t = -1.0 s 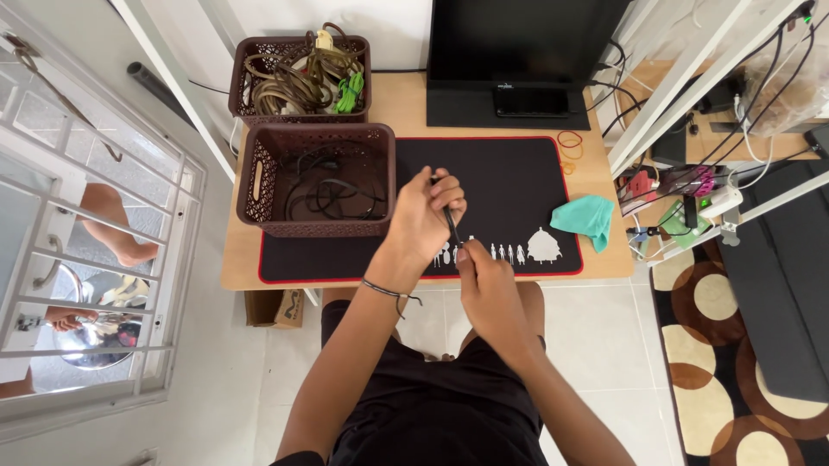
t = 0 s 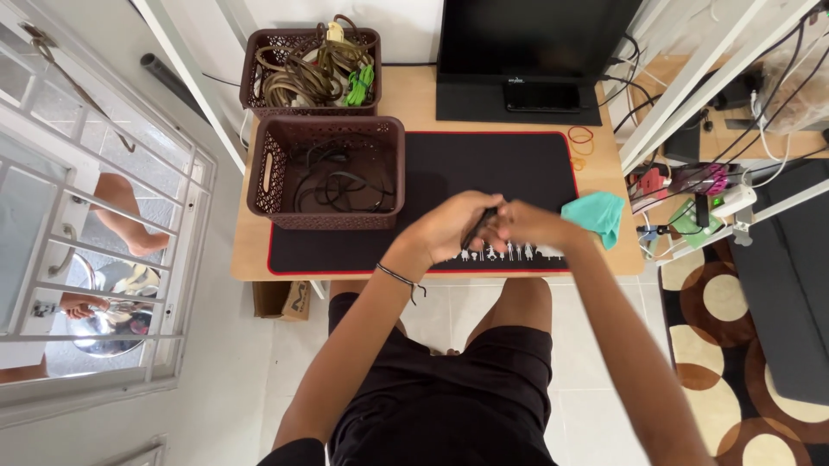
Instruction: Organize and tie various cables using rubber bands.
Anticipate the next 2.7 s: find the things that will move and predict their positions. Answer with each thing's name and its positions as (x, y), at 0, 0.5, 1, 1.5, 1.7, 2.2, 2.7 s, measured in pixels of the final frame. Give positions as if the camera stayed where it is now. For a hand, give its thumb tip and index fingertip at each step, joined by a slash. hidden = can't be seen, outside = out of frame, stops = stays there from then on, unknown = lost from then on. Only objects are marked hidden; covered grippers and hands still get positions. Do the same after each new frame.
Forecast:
short black cable: (479, 227) (478, 221) (472, 197) (477, 214) (486, 204) (481, 198) (481, 205)
left hand: (498, 193)/(498, 217) (473, 180)/(499, 211) (469, 162)/(472, 169) (468, 157)/(453, 183) (465, 156)/(447, 189) (458, 170)/(446, 207) (464, 176)/(470, 207)
right hand: (492, 235)/(499, 240) (490, 193)/(497, 205) (472, 218)/(475, 231) (476, 234)/(471, 236) (489, 227)/(490, 223) (502, 196)/(491, 220) (500, 191)/(502, 214)

